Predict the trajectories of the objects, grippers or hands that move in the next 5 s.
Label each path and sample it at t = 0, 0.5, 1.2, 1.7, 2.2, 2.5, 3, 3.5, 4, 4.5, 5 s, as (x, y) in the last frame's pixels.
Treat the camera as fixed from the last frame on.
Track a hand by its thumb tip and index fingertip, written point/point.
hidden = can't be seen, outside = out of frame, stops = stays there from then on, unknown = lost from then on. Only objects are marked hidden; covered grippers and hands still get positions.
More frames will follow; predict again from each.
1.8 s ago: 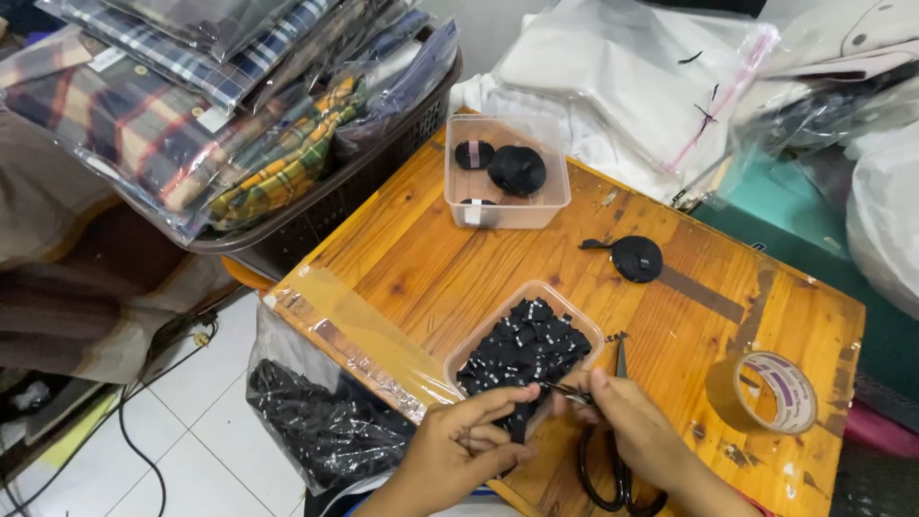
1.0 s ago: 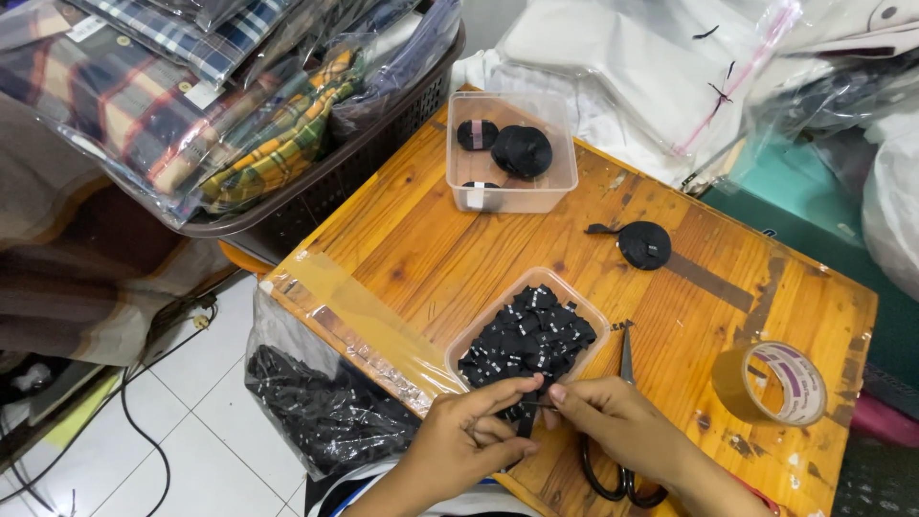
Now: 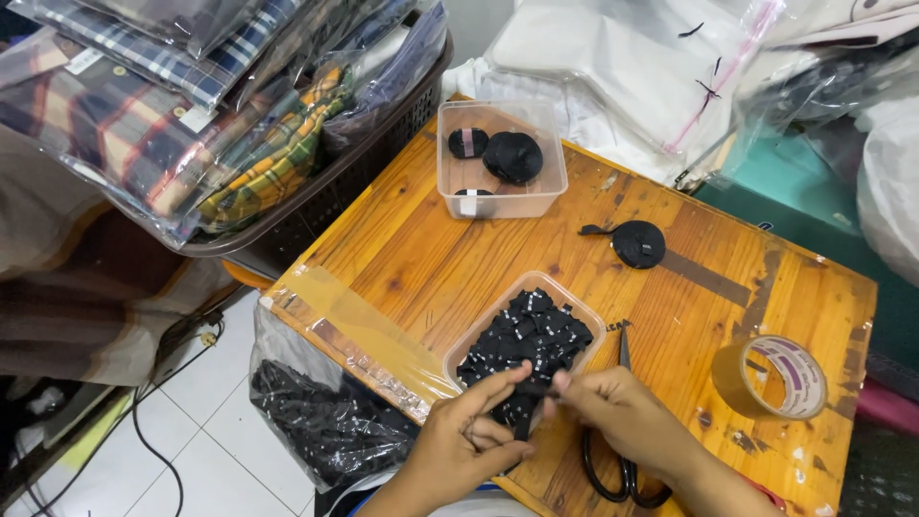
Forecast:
small black thread snips: (546, 391) (567, 404) (577, 398) (558, 403) (541, 413) (539, 415) (538, 414) (537, 413) (538, 412) (538, 413) (569, 382)
black label ribbon strip: (523, 416) (531, 430) (536, 432) (515, 411) (518, 410) (519, 412) (520, 413) (521, 410) (518, 410) (522, 410) (532, 424)
left hand: (532, 456)/(526, 367) (539, 455)/(500, 340) (547, 463)/(552, 412) (537, 443)/(530, 377) (536, 442)/(533, 379) (535, 446)/(535, 382) (538, 449)/(536, 381) (536, 447)/(535, 378) (537, 444)/(533, 374) (541, 447)/(536, 371) (546, 465)/(523, 355)
right hand: (556, 376)/(550, 431) (532, 411)/(565, 441) (540, 400)/(556, 428) (560, 391)/(539, 415) (544, 405)/(524, 428) (540, 406)/(523, 430) (540, 407)/(526, 430) (539, 401)/(524, 428) (540, 399)/(577, 447) (541, 404)/(528, 433) (537, 396)/(543, 410)

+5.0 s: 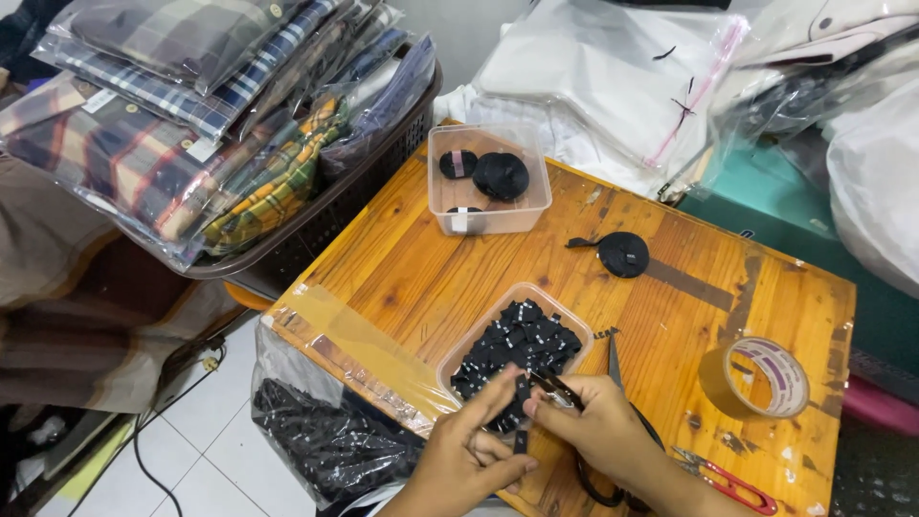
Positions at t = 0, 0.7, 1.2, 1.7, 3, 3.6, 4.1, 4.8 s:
small black thread snips: (557, 389) (571, 405) (574, 400) (549, 418) (539, 424) (535, 419) (559, 423) (569, 410)
black label ribbon strip: (521, 431) (523, 423) (534, 444) (508, 425) (515, 431) (514, 431) (515, 443) (532, 442)
left hand: (534, 469)/(510, 363) (528, 443)/(501, 364) (547, 480)/(551, 422) (529, 460)/(521, 388) (532, 467)/(527, 395) (533, 471)/(527, 387) (530, 467)/(480, 350) (537, 471)/(527, 402)
right hand: (527, 404)/(533, 418) (530, 413)/(551, 434) (536, 403)/(549, 428) (544, 407)/(524, 428) (535, 410)/(576, 447) (537, 409)/(529, 445) (520, 424)/(519, 459) (530, 417)/(555, 446)

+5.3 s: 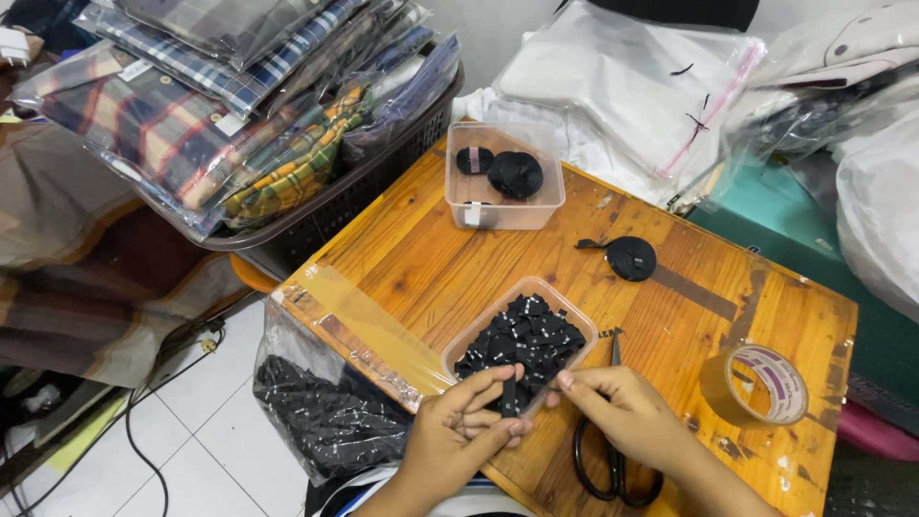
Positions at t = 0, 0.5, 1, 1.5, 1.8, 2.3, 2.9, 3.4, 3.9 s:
small black thread snips: (560, 388) (539, 404) (534, 406) (534, 404) (534, 410) (559, 373) (558, 399) (657, 352) (627, 372)
black label ribbon strip: (510, 396) (515, 402) (515, 405) (517, 402) (519, 403) (527, 420) (523, 423) (557, 368) (550, 403)
left hand: (522, 423)/(519, 371) (525, 429)/(525, 377) (531, 434)/(529, 377) (532, 433)/(529, 370) (532, 440)/(524, 367) (537, 451)/(528, 361) (540, 444)/(515, 346) (499, 401)/(508, 393) (544, 488)/(510, 449)
right hand: (560, 377)/(543, 408) (537, 394)/(533, 436) (536, 396)/(521, 429) (533, 392)/(526, 435) (533, 399)/(526, 433) (530, 385)/(523, 391) (521, 412)/(530, 423) (616, 338)/(612, 338) (578, 373)/(572, 377)

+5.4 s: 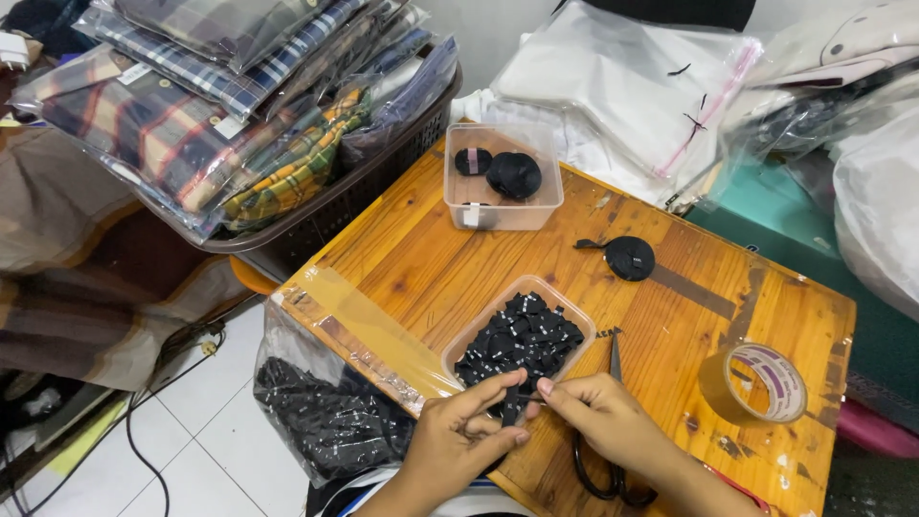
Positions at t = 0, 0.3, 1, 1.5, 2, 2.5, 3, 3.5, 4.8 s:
small black thread snips: (537, 398) (535, 399) (534, 401) (533, 400) (541, 374) (543, 402) (548, 408) (573, 396) (545, 403)
black label ribbon strip: (511, 406) (512, 407) (514, 409) (513, 408) (513, 408) (517, 426) (517, 429) (524, 418) (519, 415)
left hand: (529, 433)/(526, 372) (531, 434)/(528, 376) (532, 437)/(529, 376) (529, 436)/(525, 371) (532, 440)/(486, 337) (535, 444)/(488, 339) (536, 445)/(486, 335) (532, 440)/(509, 362) (535, 448)/(528, 378)
right hand: (539, 387)/(524, 417) (535, 391)/(521, 417) (535, 392)/(520, 416) (534, 392)/(522, 418) (547, 374)/(528, 391) (518, 421)/(520, 429) (516, 425)/(556, 444) (532, 406)/(534, 415) (539, 397)/(530, 419)

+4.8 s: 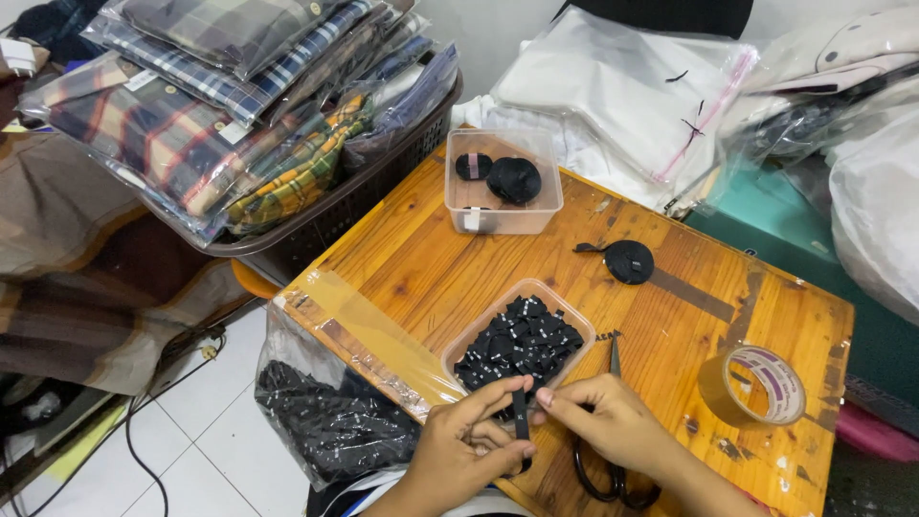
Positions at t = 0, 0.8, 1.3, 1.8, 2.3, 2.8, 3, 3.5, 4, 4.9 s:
small black thread snips: (546, 405) (540, 408) (546, 383) (553, 416) (562, 403) (556, 393) (562, 393) (568, 399) (578, 390) (542, 402)
black label ribbon strip: (520, 416) (523, 419) (520, 428) (519, 439) (523, 432) (527, 419) (523, 416) (528, 418) (535, 428) (520, 418)
left hand: (536, 449)/(528, 380) (534, 451)/(529, 384) (532, 454)/(496, 348) (536, 457)/(483, 339) (531, 444)/(512, 378) (528, 434)/(525, 388) (526, 433)/(521, 387) (528, 437)/(520, 385) (542, 468)/(534, 399) (539, 452)/(530, 382)
right hand: (540, 398)/(531, 421) (536, 399)/(536, 434) (554, 367)/(535, 412) (520, 428)/(537, 454) (525, 419)/(531, 421) (533, 400)/(571, 428) (529, 409)/(533, 419) (532, 411)/(547, 428) (538, 394)/(540, 413) (540, 395)/(527, 416)

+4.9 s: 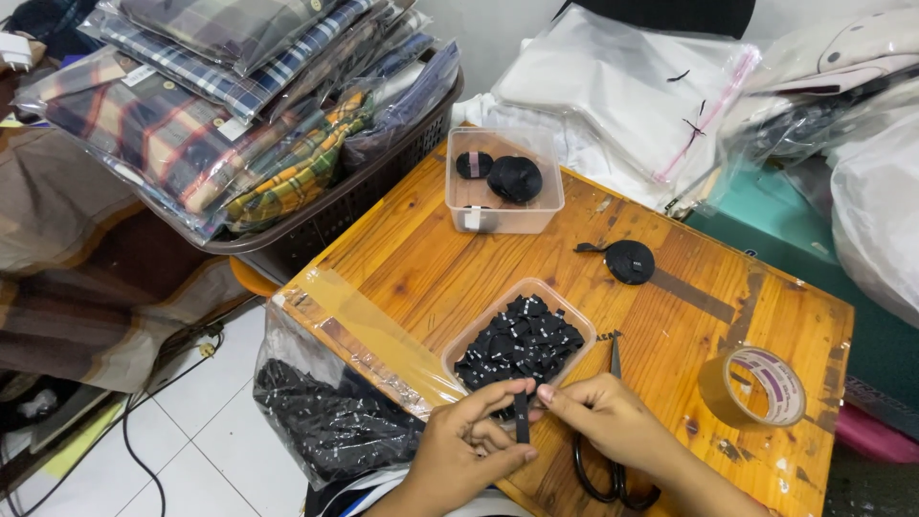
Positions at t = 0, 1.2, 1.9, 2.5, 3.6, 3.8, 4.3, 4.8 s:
small black thread snips: (543, 402) (542, 406) (554, 414) (573, 425) (581, 396) (580, 403) stops
black label ribbon strip: (521, 418) (523, 419) (522, 436) (509, 436) (523, 413) (528, 414) (539, 415) (538, 426)
left hand: (540, 453)/(532, 382) (537, 454)/(534, 384) (533, 454)/(501, 344) (498, 403)/(510, 381) (532, 437)/(530, 433) (533, 434)/(529, 434) (535, 447)/(534, 445) (546, 466)/(537, 412)
right hand: (541, 396)/(528, 416) (538, 395)/(533, 429) (522, 429)/(514, 433) (533, 432)/(532, 437) (536, 408)/(538, 417) (534, 411)/(535, 425) (537, 408)/(545, 424) (538, 406)/(535, 412)

